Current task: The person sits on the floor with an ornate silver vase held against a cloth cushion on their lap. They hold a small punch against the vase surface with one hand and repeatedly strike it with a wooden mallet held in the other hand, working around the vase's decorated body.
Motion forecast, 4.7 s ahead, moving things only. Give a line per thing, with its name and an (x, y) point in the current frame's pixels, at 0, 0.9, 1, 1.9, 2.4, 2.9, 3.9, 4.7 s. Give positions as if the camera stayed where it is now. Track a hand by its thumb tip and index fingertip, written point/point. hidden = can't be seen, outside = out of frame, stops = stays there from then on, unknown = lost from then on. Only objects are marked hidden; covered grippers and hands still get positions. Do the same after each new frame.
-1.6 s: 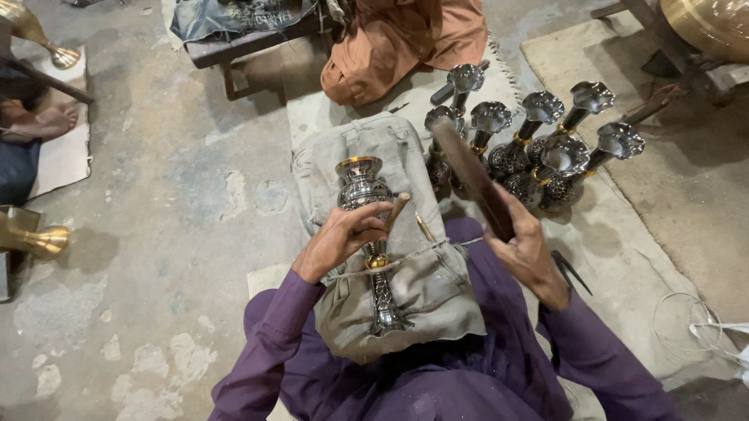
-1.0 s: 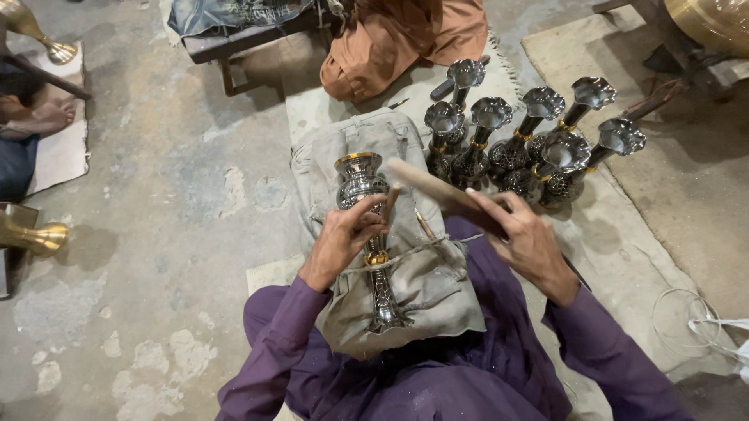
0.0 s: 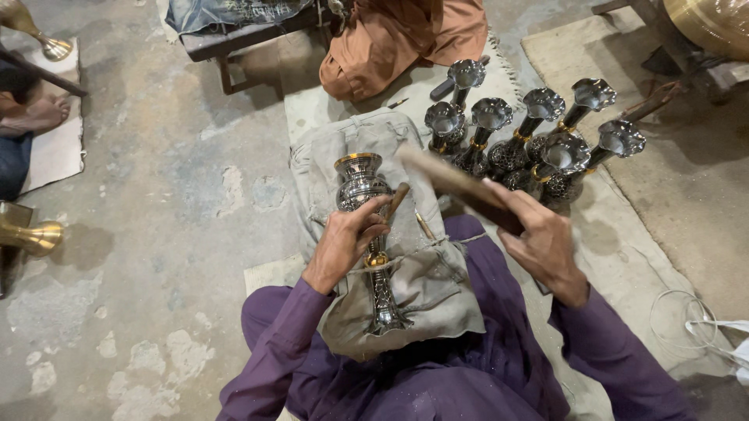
wooden mallet stick: (472, 194) (482, 203) (481, 198) (479, 216) (399, 308) (390, 317) (447, 195) (453, 186)
small punch tool: (394, 203) (397, 205) (398, 205) (396, 210) (354, 255) (351, 254) (382, 209) (376, 204)
left hand: (385, 228)/(389, 196) (386, 226)/(391, 196) (386, 226)/(392, 196) (385, 228)/(392, 200) (376, 269)/(349, 243) (373, 261)/(345, 240) (380, 230)/(379, 197) (377, 226)/(372, 194)
right hand: (497, 219)/(487, 181) (502, 233)/(491, 191) (502, 229)/(496, 189) (510, 245)/(492, 207) (417, 331)/(419, 293) (426, 334)/(411, 306) (479, 225)/(458, 177) (489, 203)/(463, 164)

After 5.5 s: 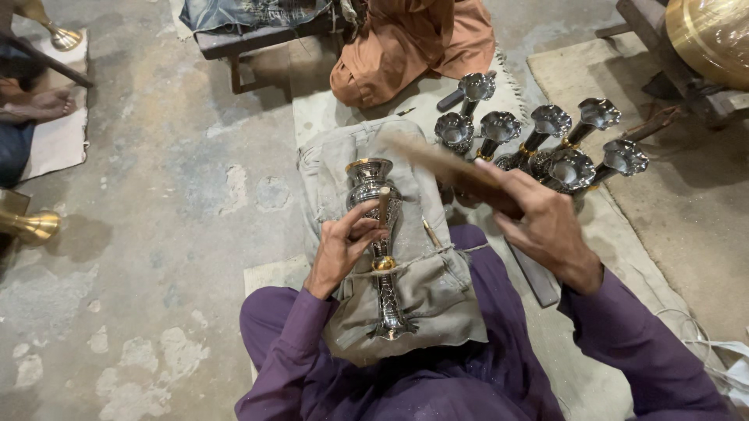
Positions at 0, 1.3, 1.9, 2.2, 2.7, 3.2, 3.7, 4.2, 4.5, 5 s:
wooden mallet stick: (462, 178) (462, 193) (501, 242) (476, 206) (491, 216) (468, 220) (488, 199) (484, 214) (470, 211) (474, 217)
small punch tool: (384, 208) (383, 213) (392, 215) (401, 218) (409, 230) (400, 212) stops
left hand: (379, 232)/(379, 201) (378, 235)/(376, 202) (385, 237)/(390, 205) (388, 240)/(401, 206) (392, 246)/(411, 216) (389, 234)/(397, 203) stops
right hand: (495, 205)/(483, 163) (482, 222)/(475, 184) (448, 280)/(456, 264) (456, 266)/(463, 258) (474, 245)/(486, 227) (473, 253)/(487, 227) (496, 231)/(493, 188) (492, 240)/(487, 198) (502, 239)/(490, 204) (505, 250)/(495, 210)

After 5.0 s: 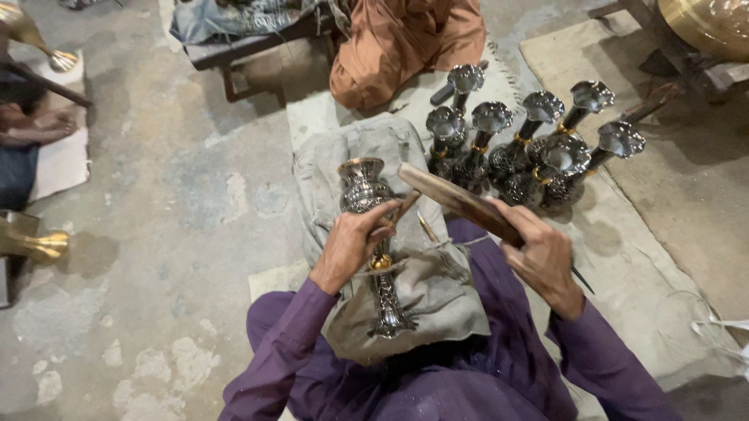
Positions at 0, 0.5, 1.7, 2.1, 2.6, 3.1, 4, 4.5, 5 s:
wooden mallet stick: (474, 209) (476, 210) (471, 246) (401, 308) (399, 317) (477, 214) (461, 194) (449, 198) (460, 170)
small punch tool: (403, 208) (405, 208) (361, 213) (358, 260) (352, 256) (381, 210) (392, 218) (382, 208) (382, 208)
left hand: (390, 229)/(397, 199) (393, 230)/(399, 201) (366, 231)/(355, 201) (381, 276)/(354, 252) (371, 265)/(347, 243) (384, 232)/(383, 196) (381, 240)/(388, 207) (379, 233)/(376, 202) (378, 234)/(377, 203)
right hand: (507, 241)/(495, 201) (510, 237)/(496, 201) (468, 293)/(471, 260) (419, 327)/(418, 301) (428, 333)/(417, 306) (443, 267)/(454, 254) (480, 216)/(476, 175) (477, 214)/(459, 181) (487, 203)/(474, 157)

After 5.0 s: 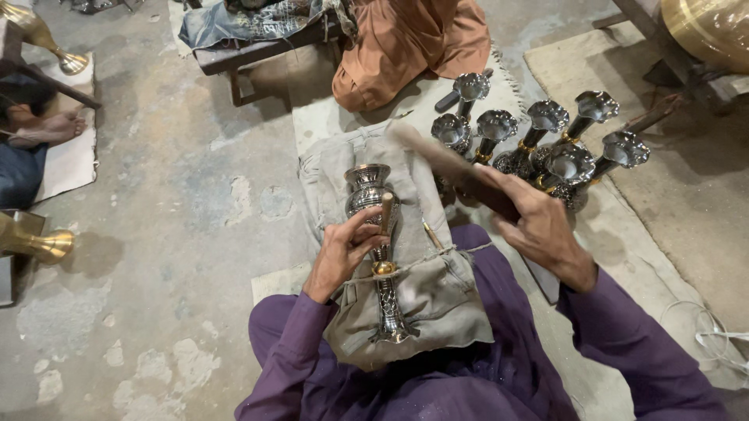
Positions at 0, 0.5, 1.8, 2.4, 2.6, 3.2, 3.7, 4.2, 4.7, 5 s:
wooden mallet stick: (465, 177) (471, 180) (466, 207) (472, 203) (480, 218) (395, 320) (377, 352) (495, 267) (457, 198) (444, 199)
small punch tool: (385, 213) (389, 214) (392, 220) (393, 219) (392, 223) (344, 270) (338, 277) (346, 239) (381, 226) (383, 223)
left hand: (381, 239)/(381, 208) (384, 239)/(382, 208) (387, 240)/(387, 210) (388, 241)/(388, 209) (385, 239)/(387, 209) (372, 278)/(342, 259) (364, 281)/(336, 263) (360, 258)/(343, 229) (386, 244)/(385, 212) (386, 244)/(385, 208)
right hand: (491, 210)/(478, 165) (493, 212)/(483, 169) (498, 222)/(484, 186) (496, 222)/(486, 188) (502, 234)/(490, 207) (424, 342)/(412, 313) (431, 356)/(403, 327) (450, 299)/(456, 280) (468, 246)/(473, 203) (483, 226)/(466, 187)

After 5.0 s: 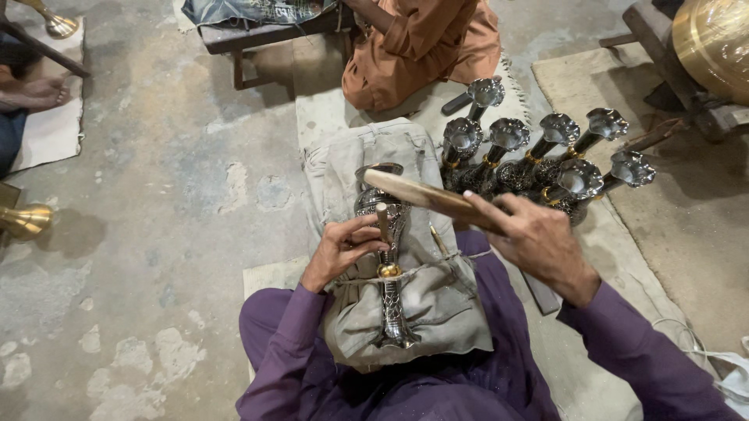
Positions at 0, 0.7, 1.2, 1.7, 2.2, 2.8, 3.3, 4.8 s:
wooden mallet stick: (447, 203) (465, 201) (459, 165) (478, 192) (478, 198) (467, 184) (469, 188) (490, 197)
small punch tool: (384, 223) (380, 219) (380, 217) (383, 218) (385, 219) (386, 218) (386, 221) (403, 220)
left hand: (386, 245)/(388, 208) (387, 237)/(387, 202) (386, 238)/(384, 202) (386, 237)/(384, 203) (386, 236)/(386, 205) (387, 239)/(386, 206) (388, 240)/(387, 205) (390, 244)/(403, 210)
right hand: (483, 234)/(470, 193) (500, 212)/(475, 180) (493, 193)/(482, 150) (501, 204)/(479, 166) (503, 211)/(481, 174) (501, 215)/(488, 169) (500, 216)/(489, 176) (475, 245)/(486, 232)

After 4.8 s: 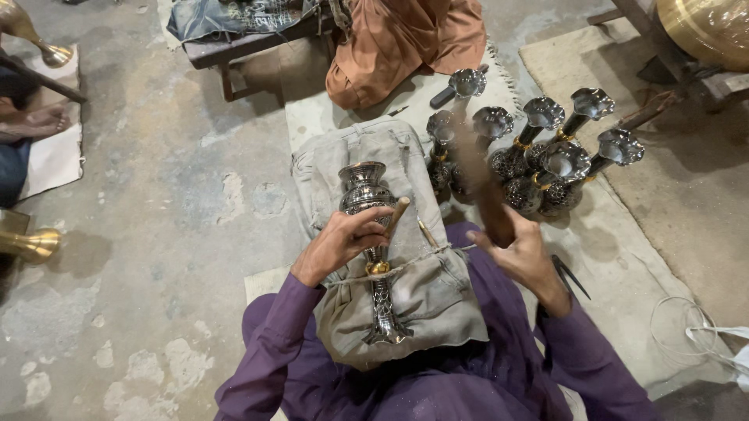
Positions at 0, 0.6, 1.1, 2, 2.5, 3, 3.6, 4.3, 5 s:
wooden mallet stick: (482, 187) (448, 206) (451, 191) (458, 206) (449, 208) (449, 209) (458, 199) (379, 331) (369, 359)
small punch tool: (396, 216) (390, 213) (389, 212) (395, 212) (394, 214) (395, 216) (396, 216) (326, 254) (335, 253)
left hand: (385, 242)/(395, 206) (383, 238)/(386, 205) (381, 238)/(383, 204) (384, 237)/(389, 204) (383, 236)/(389, 206) (384, 238)/(390, 207) (384, 236)/(391, 207) (350, 263)/(326, 242) (358, 262)/(337, 240)
right hand: (471, 236)/(482, 223) (471, 238)/(473, 201) (477, 217)/(476, 184) (475, 230)/(468, 200) (483, 234)/(469, 202) (491, 236)/(471, 207) (499, 231)/(480, 200) (423, 346)/(408, 317) (413, 349)/(398, 329)

